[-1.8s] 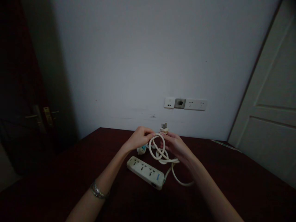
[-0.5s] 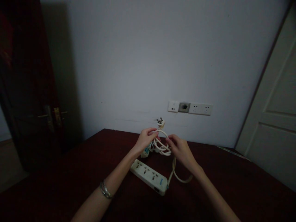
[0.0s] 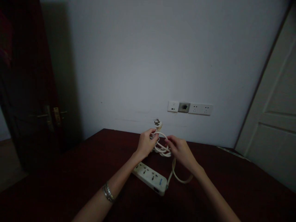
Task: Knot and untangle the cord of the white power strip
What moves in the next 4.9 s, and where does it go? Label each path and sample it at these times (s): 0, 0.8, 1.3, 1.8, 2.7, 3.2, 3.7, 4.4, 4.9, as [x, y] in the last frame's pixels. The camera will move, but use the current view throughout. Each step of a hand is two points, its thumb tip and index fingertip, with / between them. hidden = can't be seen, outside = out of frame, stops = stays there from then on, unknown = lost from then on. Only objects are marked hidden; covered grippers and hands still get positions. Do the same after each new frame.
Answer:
left hand: [157, 134]/[158, 133] [157, 149]/[155, 151] [158, 147]/[158, 150] [158, 147]/[161, 148] [159, 137]/[157, 135] [158, 145]/[157, 143] [159, 152]/[157, 153] [160, 152]/[160, 152] [164, 156]/[167, 152]
right hand: [167, 140]/[165, 143] [166, 140]/[164, 140] [166, 140]/[168, 139] [166, 141]/[163, 139] [170, 139]/[166, 137] [170, 141]/[164, 138] [169, 142]/[164, 141] [167, 141]/[165, 139] [166, 140]/[165, 138]

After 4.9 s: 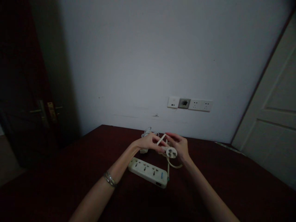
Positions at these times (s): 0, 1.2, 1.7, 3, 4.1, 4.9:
left hand: [165, 152]/[168, 148] [161, 134]/[164, 134] [160, 136]/[159, 134] [161, 140]/[163, 144] [162, 148]/[157, 136] [164, 142]/[163, 141]
right hand: [167, 136]/[166, 134] [164, 139]/[163, 136] [169, 134]/[168, 133] [212, 119]/[214, 121] [198, 120]/[199, 121] [221, 117]/[224, 115]

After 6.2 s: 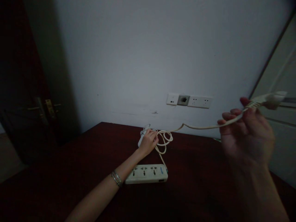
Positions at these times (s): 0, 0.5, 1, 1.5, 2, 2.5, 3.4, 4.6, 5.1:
white power strip with cord: [146, 174] [142, 176] stops
left hand: [158, 139]/[162, 136] [156, 135]/[156, 132] [158, 136]/[157, 132] [157, 138]/[159, 130] [155, 138]/[159, 126] [157, 140]/[162, 129] [158, 141]/[165, 134] [161, 137]/[163, 135] [161, 137]/[162, 137]
right hand: [244, 109]/[245, 103] [191, 121]/[186, 123] [177, 135]/[181, 145] [177, 125]/[177, 135] [174, 145]/[172, 143] [176, 149]/[172, 139] [176, 149]/[171, 140] [172, 141]/[171, 137] [173, 143]/[170, 132]

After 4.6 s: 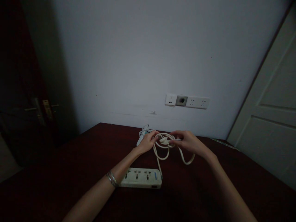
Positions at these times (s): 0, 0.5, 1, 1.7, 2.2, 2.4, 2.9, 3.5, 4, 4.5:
right hand: [170, 141]/[169, 137] [171, 143]/[168, 133] [170, 140]/[170, 131] [167, 140]/[169, 138] [169, 141]/[169, 140] [168, 140]/[169, 139] [169, 141]/[170, 139] [169, 142]/[170, 140] [169, 142]/[169, 139] [166, 140]/[169, 135]

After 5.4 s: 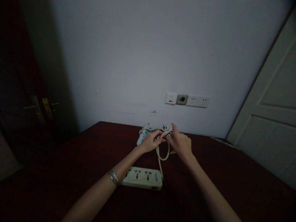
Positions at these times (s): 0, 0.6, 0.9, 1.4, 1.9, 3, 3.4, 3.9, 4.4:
left hand: [164, 140]/[165, 137] [160, 133]/[163, 134] [160, 134]/[163, 135] [161, 134]/[163, 134] [160, 133]/[161, 132] [157, 128]/[158, 130] [151, 125]/[153, 127] [145, 126]/[148, 125] [143, 120]/[144, 119]
right hand: [167, 135]/[172, 126] [165, 134]/[171, 129] [163, 135]/[168, 129] [165, 137]/[166, 129] [176, 129]/[175, 129] [167, 135]/[164, 133] [163, 137]/[164, 136] [160, 139]/[161, 138] [159, 139]/[162, 138]

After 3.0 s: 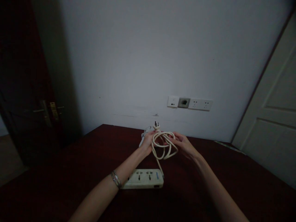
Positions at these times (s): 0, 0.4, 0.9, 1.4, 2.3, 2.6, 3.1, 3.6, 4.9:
white power strip with cord: [142, 179] [141, 178] [141, 178] [141, 178] [142, 180] [143, 194] [142, 191] [144, 194] [145, 193]
left hand: [159, 131]/[160, 133] [153, 129]/[156, 130] [148, 129]/[150, 128] [145, 123]/[147, 122] unknown
right hand: [169, 139]/[166, 136] [166, 140]/[166, 139] [162, 142]/[164, 141] [161, 142]/[164, 141] [178, 149]/[174, 147] [191, 154]/[189, 153] [171, 147]/[171, 147] [170, 133]/[167, 128] [202, 120]/[200, 119]

